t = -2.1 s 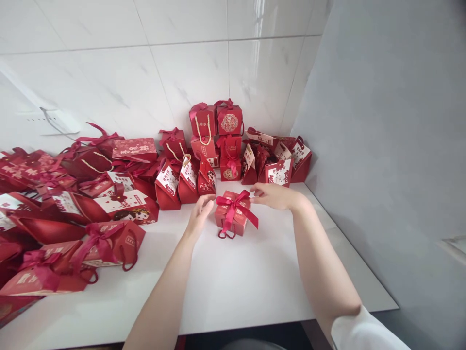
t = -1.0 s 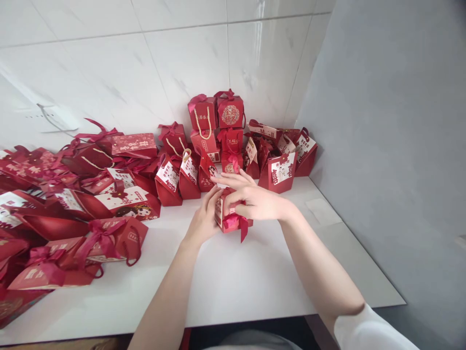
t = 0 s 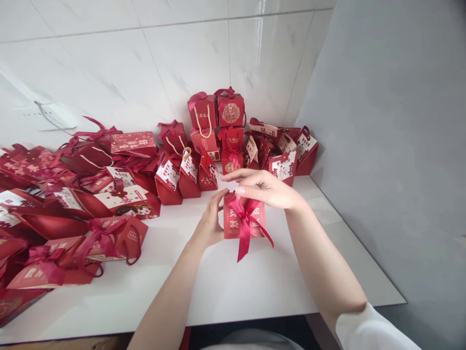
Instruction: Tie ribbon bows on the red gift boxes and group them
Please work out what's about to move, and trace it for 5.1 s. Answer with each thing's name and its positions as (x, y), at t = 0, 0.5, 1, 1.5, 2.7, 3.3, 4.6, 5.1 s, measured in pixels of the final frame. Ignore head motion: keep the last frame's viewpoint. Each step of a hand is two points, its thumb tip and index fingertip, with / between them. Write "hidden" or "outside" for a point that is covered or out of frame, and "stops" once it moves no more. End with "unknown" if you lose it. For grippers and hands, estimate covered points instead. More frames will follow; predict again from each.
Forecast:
red gift box with ribbon bow and cord handles: (243, 216) (229, 200) (226, 200) (220, 200) (225, 184) (224, 185) (227, 182) (230, 191)
left hand: (239, 229)/(227, 192) (230, 213)/(206, 185) (229, 215)/(204, 185) unknown
right hand: (234, 193)/(238, 207) (232, 194)/(229, 161) (231, 203)/(229, 163) (244, 212)/(225, 168) (228, 202)/(239, 175) (227, 205)/(237, 175) (229, 200)/(244, 171) (242, 186)/(234, 181)

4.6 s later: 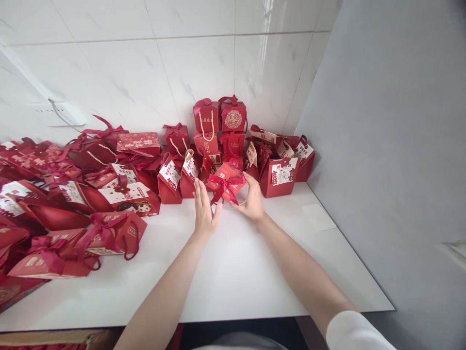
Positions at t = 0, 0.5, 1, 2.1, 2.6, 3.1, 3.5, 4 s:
red gift box with ribbon bow and cord handles: (226, 184) (229, 193) (228, 194) stops
left hand: (219, 202)/(201, 182) (223, 199)/(220, 184) (214, 196)/(217, 186) (228, 204)/(223, 192) (226, 203)/(220, 190) (214, 196)/(216, 190) (208, 198)/(221, 198) (207, 197)/(214, 191)
right hand: (228, 201)/(244, 174) (241, 188)/(233, 183) (239, 189)/(230, 185) (240, 188)/(236, 186) (239, 189)/(237, 184) (237, 201)/(240, 185) (241, 201)/(242, 186) (238, 202)/(244, 185)

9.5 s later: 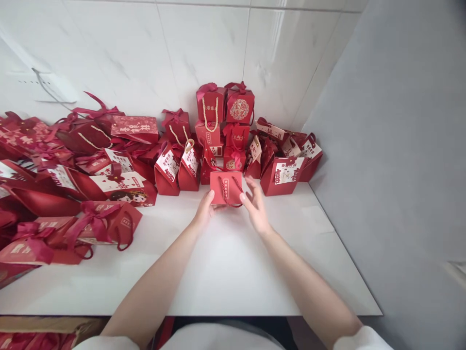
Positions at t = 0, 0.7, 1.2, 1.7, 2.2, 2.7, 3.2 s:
red gift box with ribbon bow and cord handles: (226, 189) (230, 192) (223, 190) (228, 190) (222, 191) (220, 198) (223, 210)
left hand: (214, 189)/(221, 188) (225, 196)/(226, 196) (212, 192)/(225, 189) (213, 191)/(213, 182) (206, 189)/(210, 186) (208, 194)/(212, 191) (197, 183)/(202, 179)
right hand: (243, 195)/(246, 180) (242, 199)/(242, 188) (246, 204)/(240, 191) (236, 201)/(239, 188) (235, 206)/(240, 186) (248, 201)/(246, 190) (251, 193)/(246, 193)

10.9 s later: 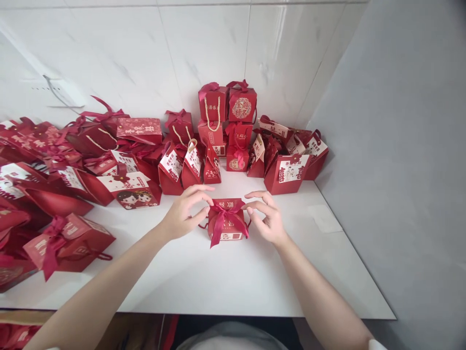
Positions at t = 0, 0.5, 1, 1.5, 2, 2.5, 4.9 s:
red gift box with ribbon bow and gold characters: (227, 221) (228, 220) (228, 219) (228, 215) (230, 199) (230, 199) hidden
left hand: (208, 207)/(212, 205) (212, 212)/(221, 202) (218, 213)/(226, 194) (223, 215)/(225, 191) (228, 220)/(211, 183) (224, 216)/(216, 183) unknown
right hand: (250, 209)/(243, 211) (243, 216)/(235, 204) (246, 216)/(238, 210) (234, 220)/(233, 193) (231, 222)/(245, 184) (235, 218)/(245, 185) unknown

